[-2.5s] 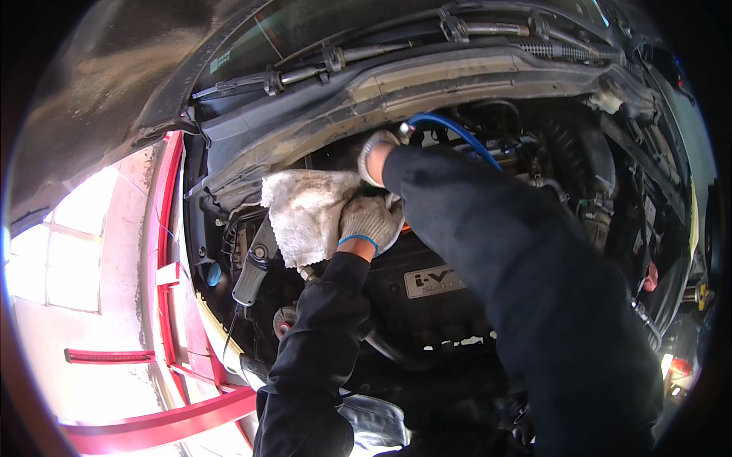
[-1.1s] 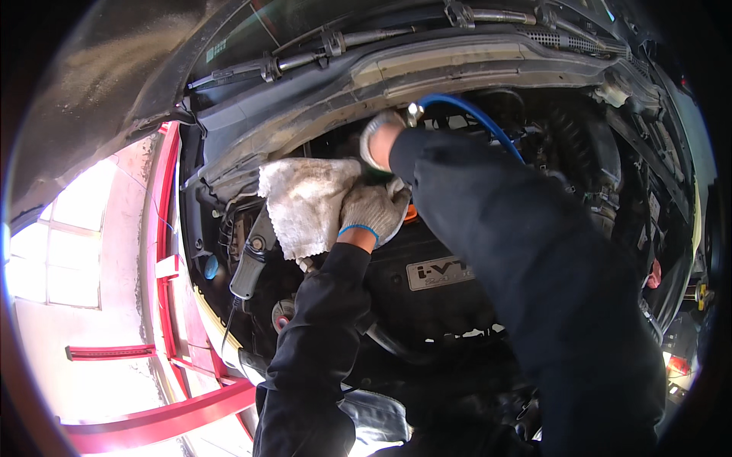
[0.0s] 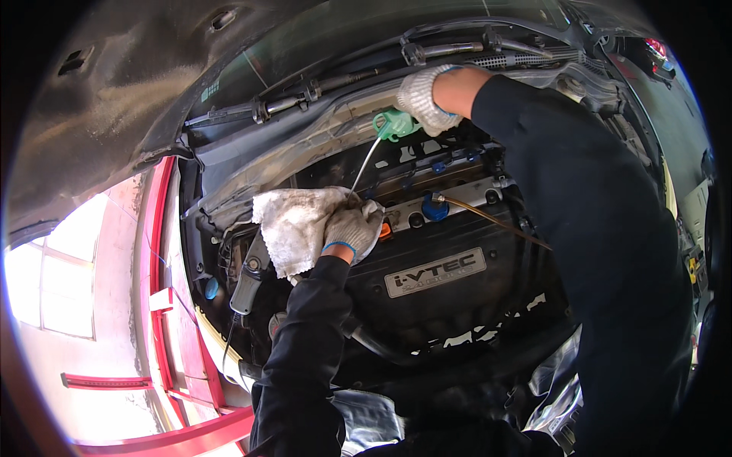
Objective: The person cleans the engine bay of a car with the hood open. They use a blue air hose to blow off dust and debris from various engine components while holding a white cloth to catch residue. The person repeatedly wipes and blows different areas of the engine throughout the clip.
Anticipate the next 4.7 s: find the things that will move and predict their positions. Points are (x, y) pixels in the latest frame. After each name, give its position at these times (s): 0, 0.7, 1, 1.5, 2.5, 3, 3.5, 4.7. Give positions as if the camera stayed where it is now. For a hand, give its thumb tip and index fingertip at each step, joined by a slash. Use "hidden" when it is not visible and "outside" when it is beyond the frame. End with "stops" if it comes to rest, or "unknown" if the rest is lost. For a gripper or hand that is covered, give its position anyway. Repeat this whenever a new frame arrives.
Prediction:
stained white cloth: (297, 225) (268, 271) (242, 342) (281, 349) (272, 358) stops
green air blow gun with blue hose: (396, 125) (645, 216) (679, 274) (674, 363) (595, 433) (385, 147) (364, 148) (374, 200)
left hand: (380, 213)/(367, 217) (215, 256)/(259, 245) (159, 328)/(195, 317) (250, 357)/(223, 334) outside/(406, 435) (465, 434)/(471, 425) (451, 439)/(467, 429) (440, 454)/(461, 438)
right hand: (439, 133)/(426, 111) (658, 270)/(662, 198) (671, 340)/(693, 259) (652, 413)/(692, 344) outside/(643, 415) (438, 193)/(421, 99) (389, 158)/(376, 119) (383, 189)/(387, 186)

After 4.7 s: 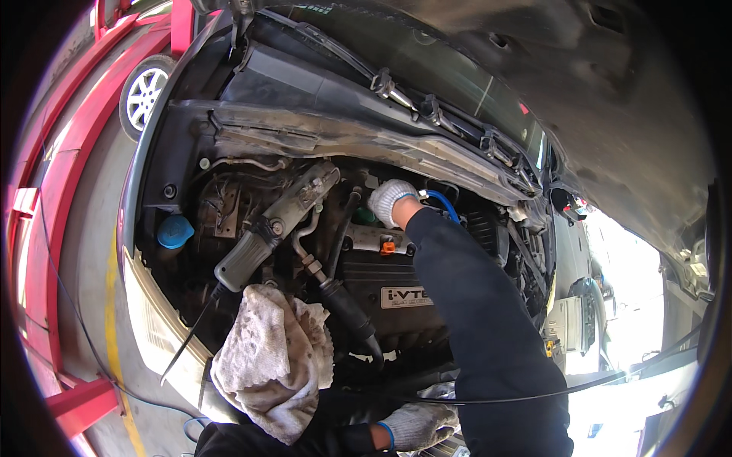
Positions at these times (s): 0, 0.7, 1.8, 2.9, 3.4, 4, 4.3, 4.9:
stained white cloth: (273, 358) (273, 358) (273, 358) (273, 358) (273, 358) (286, 349) (477, 309) (368, 221)
green air blow gun with blue hose: (366, 214) (370, 213) hidden (369, 204) (387, 208) (569, 344) (574, 381) (619, 301)
left hand: (454, 432)/(455, 421) (450, 436)/(454, 424) (449, 438)/(449, 429) (450, 435)/(450, 426) (450, 437)/(451, 430) (309, 364)/(289, 326) (451, 320)/(474, 261) (369, 203)/(357, 203)
right hand: (383, 210)/(382, 208) (386, 204)/(386, 204) (385, 214)/(387, 206) (412, 211)/(415, 202) (430, 215)/(433, 202) (529, 295)/(543, 260) (522, 329)/(535, 282) (557, 270)/(580, 229)

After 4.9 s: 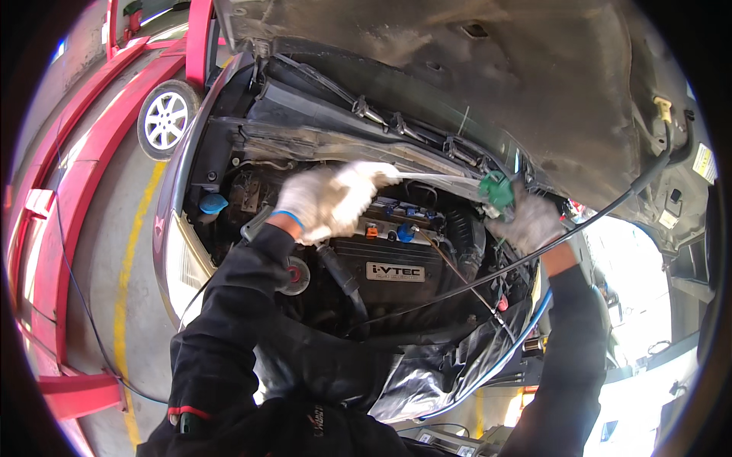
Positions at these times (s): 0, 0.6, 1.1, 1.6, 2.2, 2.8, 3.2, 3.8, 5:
stained white cloth: (349, 197) (280, 178) (287, 179) (292, 178) (298, 184) (292, 177) stops
green air blow gun with blue hose: (495, 191) (387, 167) hidden hidden hidden (346, 196) (348, 193) (341, 190) (338, 187)
left hand: (348, 182)/(341, 186) (262, 173)/(265, 153) (261, 174)/(265, 156) (271, 171)/(269, 153) stops
right hand: (498, 224)/(518, 194) (415, 189)/(413, 170) (370, 212)/(366, 207) (370, 203)/(367, 202) (357, 213)/(357, 207) (420, 202)/(414, 195) (368, 228)/(372, 202) (355, 211)/(363, 200) (352, 209)/(359, 195)

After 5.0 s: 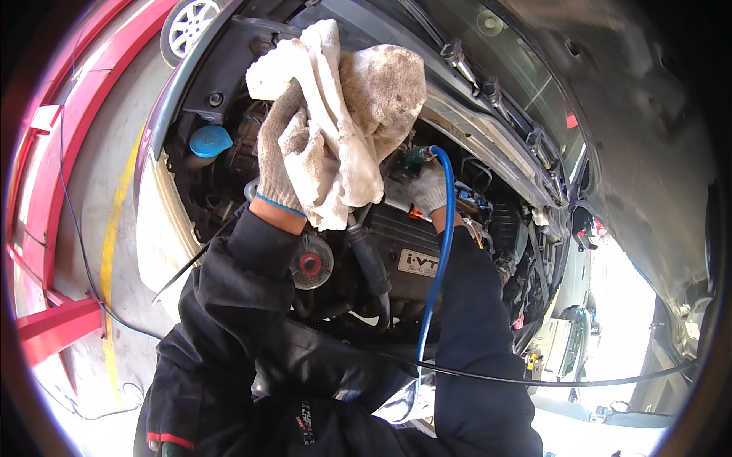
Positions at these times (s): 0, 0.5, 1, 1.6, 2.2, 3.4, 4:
green air blow gun with blue hose: (413, 161) (418, 162) (419, 163) (426, 162) (436, 157) (442, 160) (450, 163)
left hand: (315, 115)/(313, 77) (300, 105)/(319, 77) (310, 113)/(315, 78) (307, 109)/(322, 79) (302, 103)/(324, 78) (318, 112)/(318, 78) (310, 110)/(318, 78)
right hand: (399, 173)/(411, 157) (407, 181)/(415, 166) (402, 175)/(418, 164) (404, 172)/(413, 159) (419, 160)/(426, 155) (434, 157)/(444, 154) (440, 158)/(450, 149)

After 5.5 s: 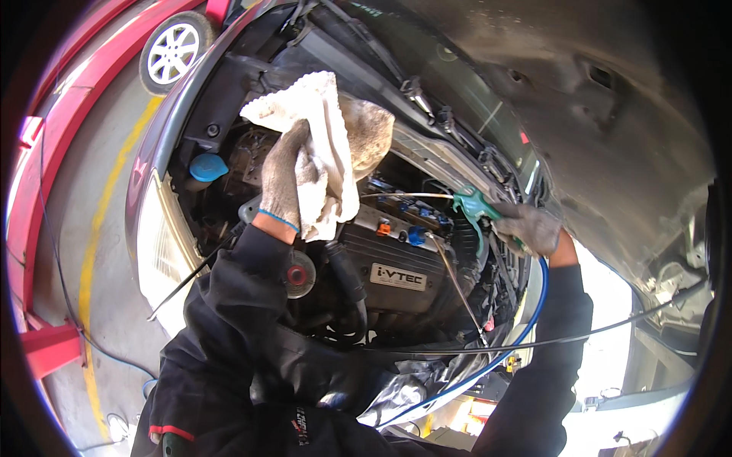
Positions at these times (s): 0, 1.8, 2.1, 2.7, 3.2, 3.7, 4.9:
stained white cloth: (325, 145) (337, 159) (341, 163) stops
green air blow gun with blue hose: (474, 207) (470, 204) (436, 201) (399, 213) (399, 211) (396, 213) hidden
left hand: (300, 127)/(318, 123) (317, 136)/(332, 128) (333, 159)/(332, 132) (340, 160)/(332, 131) (337, 161)/(330, 133) (337, 158)/(337, 131) (323, 156)/(325, 129)
right hand: (499, 229)/(486, 214) (476, 230)/(490, 205) (445, 220)/(452, 203) (404, 209)/(402, 202) (404, 201)/(401, 198) (407, 204)/(401, 201) (396, 206)/(397, 200)

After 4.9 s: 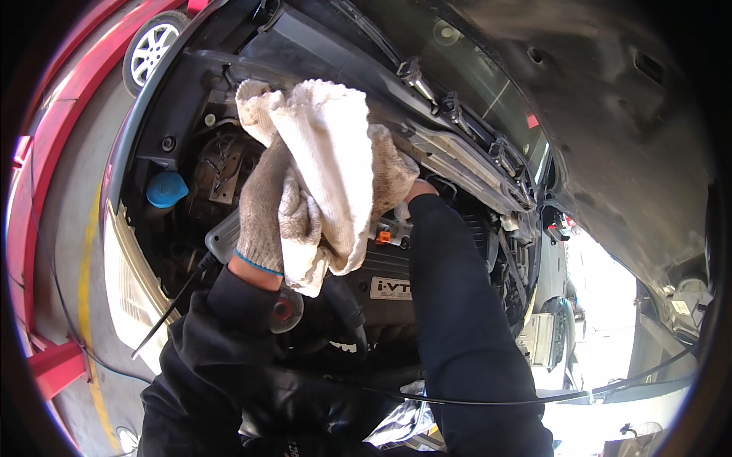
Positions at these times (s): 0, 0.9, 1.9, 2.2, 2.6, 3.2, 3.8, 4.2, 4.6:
stained white cloth: (325, 175) (328, 178) (324, 175) (322, 174) (438, 268) (372, 244) (366, 253) (370, 281) (372, 278)
green air blow gun with blue hose: hidden (420, 196) (450, 193) (479, 203) (523, 276) (536, 236) (483, 202) (438, 210) (419, 216)
left hand: (296, 167)/(300, 129) (310, 169)/(312, 134) (283, 145)/(313, 120) (290, 154)/(310, 124) (408, 269)/(413, 237) (369, 224)/(355, 218) (360, 247)/(347, 234) (354, 274)/(349, 262) (354, 275)/(350, 264)
right hand: (397, 205)/(398, 199) (429, 203)/(430, 194) (470, 213)/(469, 197) (490, 238)/(502, 210) (510, 319)/(539, 271) (533, 264)/(553, 237) (499, 228)/(502, 207) (455, 229)/(453, 205) (434, 219)/(429, 213)

